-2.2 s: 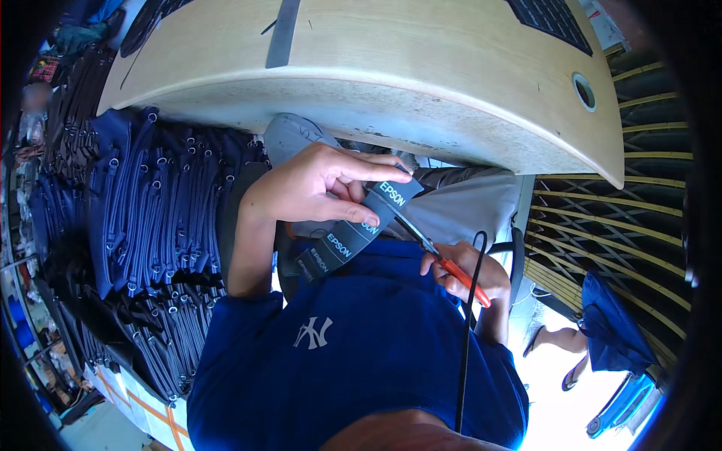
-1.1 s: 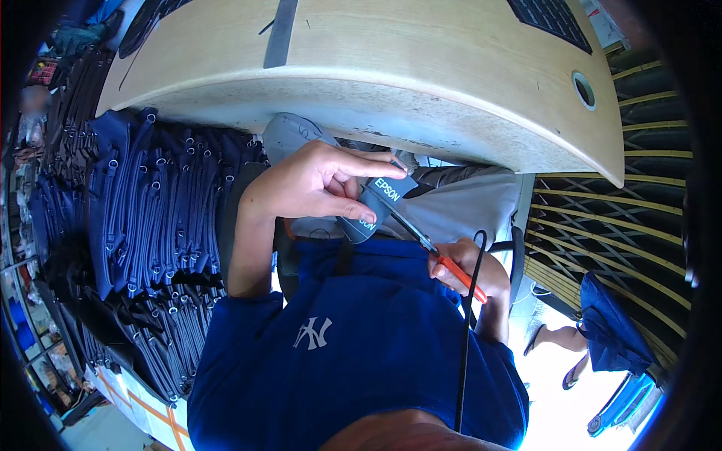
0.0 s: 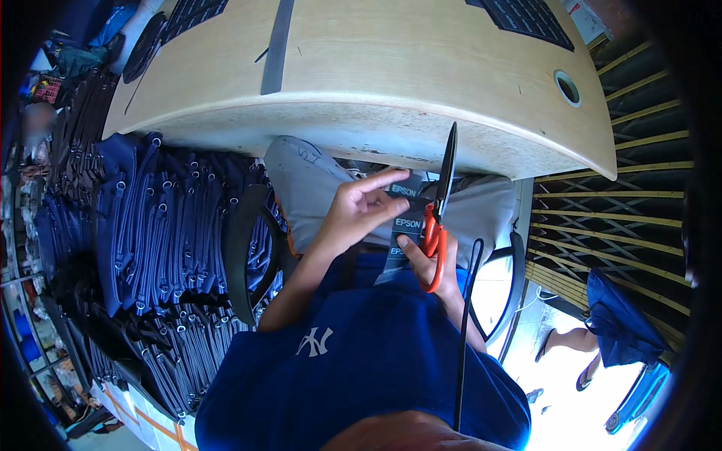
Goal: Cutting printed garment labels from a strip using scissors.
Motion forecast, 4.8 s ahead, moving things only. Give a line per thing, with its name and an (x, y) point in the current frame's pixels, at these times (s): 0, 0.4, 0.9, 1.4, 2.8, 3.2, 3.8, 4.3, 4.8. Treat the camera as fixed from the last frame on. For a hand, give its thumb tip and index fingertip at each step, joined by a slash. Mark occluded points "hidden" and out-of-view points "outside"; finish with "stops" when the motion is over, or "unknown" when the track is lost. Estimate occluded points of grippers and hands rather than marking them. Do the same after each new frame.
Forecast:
orange-handled scissors: (438, 214) (457, 227) (459, 228) (439, 210) (427, 218) (423, 222) (438, 277) (434, 291) (429, 286)
black EPSON label strip: (404, 239) (423, 244) (427, 244) (404, 229) (389, 220) (390, 222) (355, 228) (366, 244) (375, 248)
left hand: (402, 205)/(404, 173) (368, 167)/(366, 159) (373, 168)/(369, 160) (396, 228)/(399, 187) (393, 211)/(382, 184) (389, 231)/(396, 196) (345, 251)/(374, 199) (350, 269)/(391, 220) (358, 272)/(403, 225)
right hand: (399, 239)/(409, 230) (421, 244)/(428, 239) (425, 243)/(435, 241) (410, 231)/(412, 222) (394, 234)/(402, 226) (396, 238)/(404, 230) (439, 318)/(431, 294) (436, 330)/(427, 311) (437, 328)/(423, 308)

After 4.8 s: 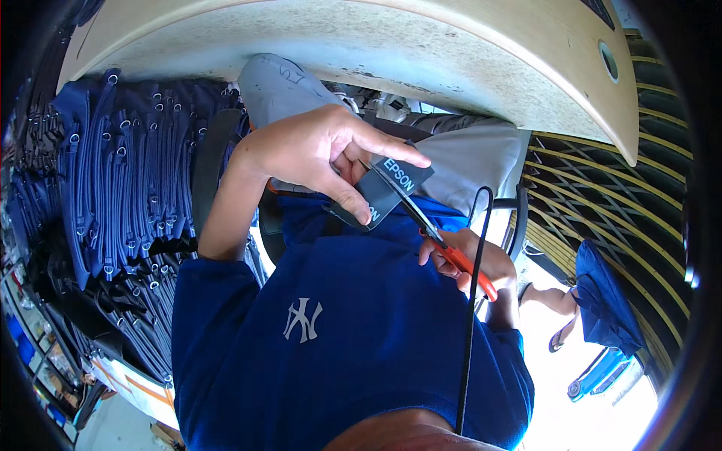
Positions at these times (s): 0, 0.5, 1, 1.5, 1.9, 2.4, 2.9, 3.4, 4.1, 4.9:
orange-handled scissors: (438, 239) (433, 236) (438, 237) (439, 236) (438, 235) (438, 232) (442, 218) (489, 161) (516, 151) (528, 160)
black EPSON label strip: (381, 192) (377, 192) (381, 188) (380, 186) (379, 184) (379, 179) (368, 167) (400, 204) (408, 205) outside
single cut EPSON label: hidden hidden hidden hidden hidden hidden (390, 125) (422, 149) (451, 131) hidden
left hand: (358, 221)/(419, 165) (362, 223)/(420, 163) (363, 217)/(421, 158) (362, 213)/(421, 154) (363, 212)/(421, 154) (362, 206)/(421, 148) (362, 185)/(406, 111) (393, 220)/(428, 131) (407, 214)/(433, 146) unknown
right hand: (446, 292)/(427, 262) (445, 290)/(426, 258) (440, 279)/(436, 261) (444, 270)/(438, 264) (448, 266)/(440, 266) (440, 261)/(444, 263) (440, 267)/(439, 252) (432, 178)/(436, 167) (460, 154)/(465, 148) (487, 155)/(479, 155)

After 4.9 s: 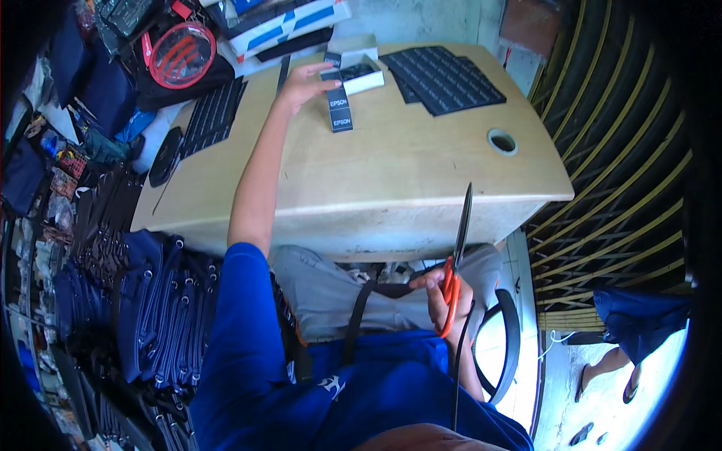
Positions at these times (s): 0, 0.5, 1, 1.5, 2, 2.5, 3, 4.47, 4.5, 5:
orange-handled scissors: (455, 266) (439, 256) (405, 243) (386, 261) (407, 317) (414, 339) stops
black EPSON label strip: (337, 101) (328, 151) (368, 272) (347, 283) (331, 293) (341, 315) stops
left hand: (331, 90)/(324, 68) (336, 152)/(333, 120) (364, 261)/(346, 209) (347, 290)/(341, 254) (327, 314)/(334, 262) (333, 334)/(359, 288) (336, 338)/(363, 293) stops
right hand: (422, 278)/(419, 281) (429, 288)/(410, 274) (369, 262)/(377, 259) (356, 286)/(365, 271) (414, 359)/(405, 332) (426, 380)/(416, 357) (425, 384)/(413, 360) (414, 372)/(419, 360) stops

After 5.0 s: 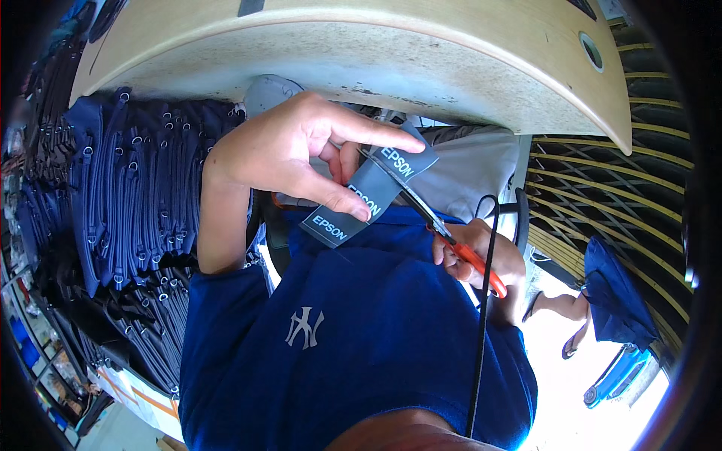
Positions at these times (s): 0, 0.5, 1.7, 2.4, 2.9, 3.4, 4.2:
orange-handled scissors: (447, 236) (447, 234) (440, 219) (444, 203) (454, 197) (460, 151) (516, 126)
black EPSON label strip: (370, 188) (370, 186) (346, 160) outside outside (387, 12) (414, 111)
single cut EPSON label: hidden hidden (386, 81) outside hidden hidden hidden
left hand: (351, 217)/(408, 151) (351, 215)/(407, 149) (352, 160)/(394, 71) outside unknown
right hand: (448, 285)/(444, 260) (448, 272)/(451, 263) (452, 265)/(451, 258) (451, 228)/(437, 237) (463, 220)/(439, 232) (448, 191)/(429, 186) (422, 133)/(452, 134)

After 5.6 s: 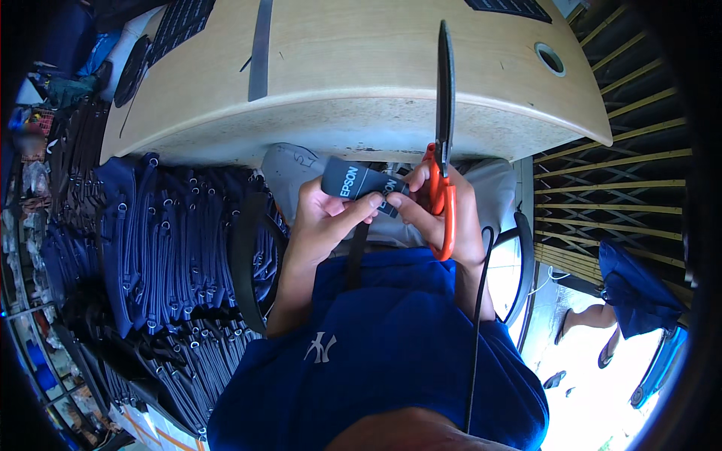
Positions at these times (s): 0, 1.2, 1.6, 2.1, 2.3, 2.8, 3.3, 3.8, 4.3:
orange-handled scissors: (441, 167) (410, 221) stops
black EPSON label strip: (364, 186) (348, 160) (354, 168) (357, 170) (356, 170) (358, 169) (357, 168) (357, 165) (353, 161)
left hand: (377, 200)/(373, 179) (368, 164)/(361, 158) (375, 171)/(367, 165) (379, 174)/(373, 167) (379, 173)/(373, 167) (379, 174)/(372, 169) (380, 173)/(375, 165) stops
right hand: (393, 204)/(415, 191) (413, 259)/(396, 246) (412, 259)/(394, 246) (412, 255)/(394, 247) (412, 255)/(395, 247) (413, 253)/(396, 249) (410, 244)/(401, 258) (404, 242)/(402, 259) (401, 243)/(404, 258)

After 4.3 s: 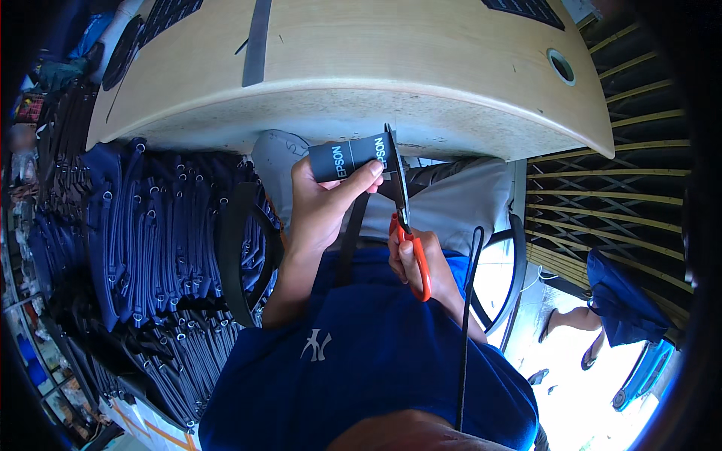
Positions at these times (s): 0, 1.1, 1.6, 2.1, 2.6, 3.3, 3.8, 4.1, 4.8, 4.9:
orange-handled scissors: (404, 223) (416, 207) (457, 182) (447, 186) (430, 190) (402, 213) (401, 212) (403, 213) (403, 206) (407, 204)
black EPSON label strip: (351, 157) (362, 159) (381, 174) (392, 201) (373, 200) (379, 187) (378, 186) (380, 187) (375, 184) (375, 184)
left hand: (376, 166)/(374, 160) (375, 166)/(375, 162) (394, 181)/(395, 173) (399, 209)/(400, 196) (381, 174)/(376, 165) (380, 160)/(376, 153) stops
right hand: (396, 243)/(398, 257) (415, 238)/(396, 244) (410, 198)/(411, 194) (412, 198)/(418, 199) (424, 215)/(404, 212) (393, 235)/(382, 226) (393, 232)/(382, 229) (395, 228)/(387, 240) stops

